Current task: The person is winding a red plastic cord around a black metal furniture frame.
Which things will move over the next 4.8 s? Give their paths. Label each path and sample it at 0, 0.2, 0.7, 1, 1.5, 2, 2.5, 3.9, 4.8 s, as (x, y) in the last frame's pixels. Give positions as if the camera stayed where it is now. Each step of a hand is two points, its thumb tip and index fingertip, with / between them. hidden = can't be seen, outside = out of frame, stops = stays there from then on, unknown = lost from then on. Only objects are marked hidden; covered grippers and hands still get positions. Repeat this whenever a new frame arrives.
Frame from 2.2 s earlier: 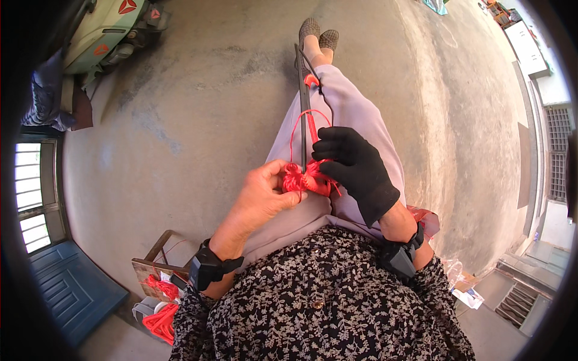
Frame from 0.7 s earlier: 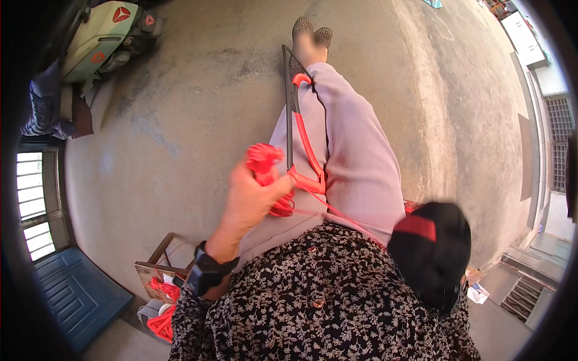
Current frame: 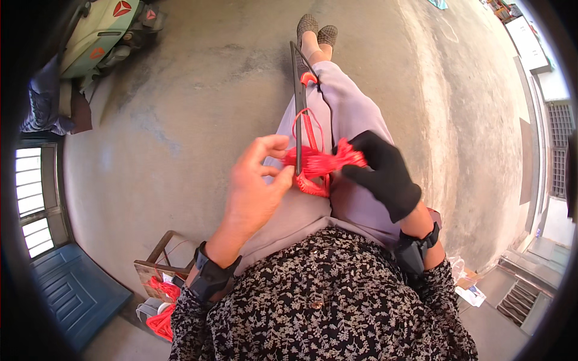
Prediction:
red plastic cord bundle: (325, 161) (401, 170) (327, 184) (313, 186) (352, 157) (364, 140) (294, 160) (281, 180) (309, 168)
left hand: (294, 174)/(289, 146) (307, 184)/(324, 150) (208, 209)/(231, 202) (227, 259)/(237, 266) (273, 171)/(280, 138) (276, 171)/(278, 133) (291, 176)/(289, 155) (296, 175)/(284, 155) (298, 173)/(290, 135)
right hand: (345, 170)/(343, 151) (443, 144)/(407, 123) (317, 193)/(322, 169) (312, 194)/(315, 179) (347, 171)/(353, 144) (366, 151)/(373, 133) (314, 170)/(314, 134) (385, 202)/(357, 204) (323, 175)/(321, 153)

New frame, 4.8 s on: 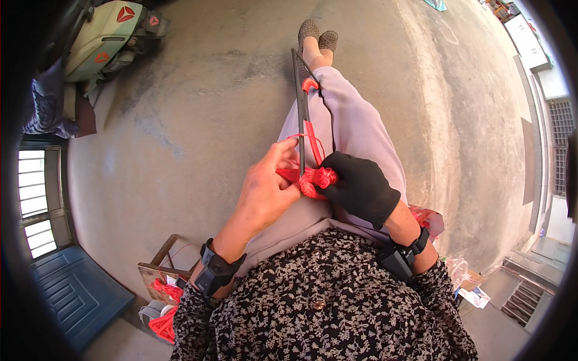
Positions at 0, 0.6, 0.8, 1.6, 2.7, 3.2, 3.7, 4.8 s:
red plastic cord bundle: (312, 177) (402, 214) (406, 195) (322, 187) (318, 174) (272, 166) (246, 207) (298, 188)
left hand: (301, 182)/(294, 145) (298, 183)/(333, 152) (224, 165)/(281, 147) (257, 229)/(262, 235) (290, 185)/(291, 161) (270, 172)/(271, 154) (194, 193)/(242, 176) (321, 191)/(308, 181)
right hand: (326, 184)/(324, 163) (429, 177)/(390, 160) (434, 174)/(392, 155) (311, 201)/(314, 181) (328, 180)/(322, 152) (324, 168)/(328, 135) (313, 176)/(324, 129) (340, 192)/(332, 203)

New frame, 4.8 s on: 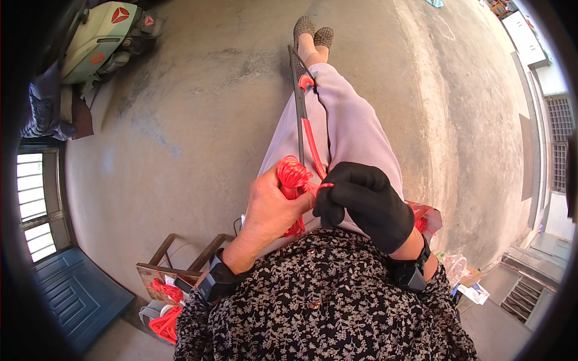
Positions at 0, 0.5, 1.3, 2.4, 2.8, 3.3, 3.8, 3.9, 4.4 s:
red plastic cord bundle: (293, 185) (262, 190) (229, 166) (291, 173) (294, 170) (304, 170) (313, 166) stops
left hand: (315, 188)/(303, 178) (277, 181)/(270, 163) (229, 166)/(228, 147) (282, 181)/(282, 165) (286, 177)/(289, 162) (305, 180)/(298, 158) (299, 180)/(292, 152) (301, 178)/(293, 151) (304, 180)/(296, 154)
right hand: (333, 189)/(325, 201) (345, 169)/(335, 173) (352, 158)/(339, 148) (312, 182)/(313, 154) (310, 182)/(313, 160) (312, 181)/(317, 161) (320, 174)/(324, 150) (320, 176)/(324, 150) (316, 176)/(316, 159)

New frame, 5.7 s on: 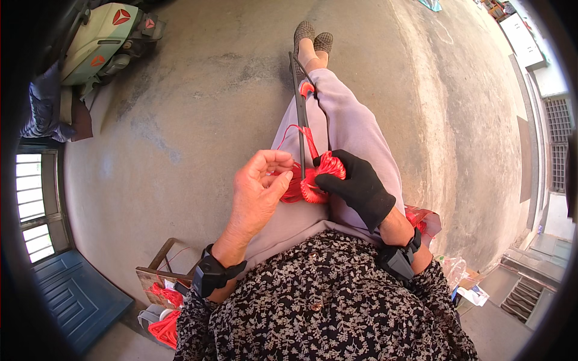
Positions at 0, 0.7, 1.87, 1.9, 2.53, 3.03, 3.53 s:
left hand: (288, 173)/(287, 158) (287, 174)/(286, 160) (274, 175)/(276, 167) (274, 173)/(276, 165) (273, 169)/(277, 163) (269, 169)/(276, 165) (279, 174)/(290, 170)

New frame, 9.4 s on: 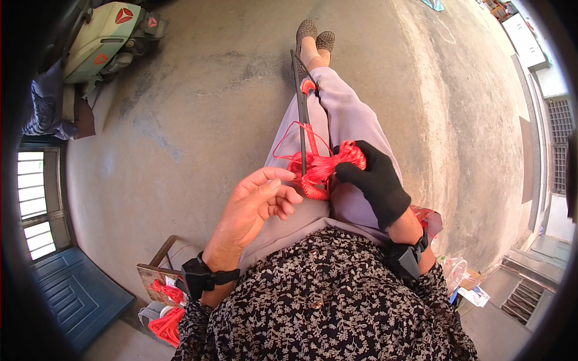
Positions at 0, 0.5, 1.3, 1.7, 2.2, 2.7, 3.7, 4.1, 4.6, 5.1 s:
red plastic cord bundle: (327, 162) (433, 292) (465, 252) (312, 195) (348, 181) (298, 172) (254, 183) (275, 182) (304, 172) (427, 198)
left hand: (275, 178)/(289, 176) (240, 144)/(293, 143) (244, 131)/(279, 131) (228, 231)/(240, 225) (225, 223)/(251, 203) (298, 175)/(302, 160) (274, 182)/(271, 163) (295, 184)/(286, 165) (293, 180)/(298, 152) (291, 153)/(341, 140)
right hand: (337, 168)/(336, 154) (447, 228)/(418, 209) (467, 231)/(464, 210) (302, 202)/(309, 184) (338, 189)/(348, 151) (314, 183)/(311, 158) (385, 205)/(365, 216) (410, 177)/(390, 188) (317, 184)/(317, 162) (448, 161)/(422, 148)

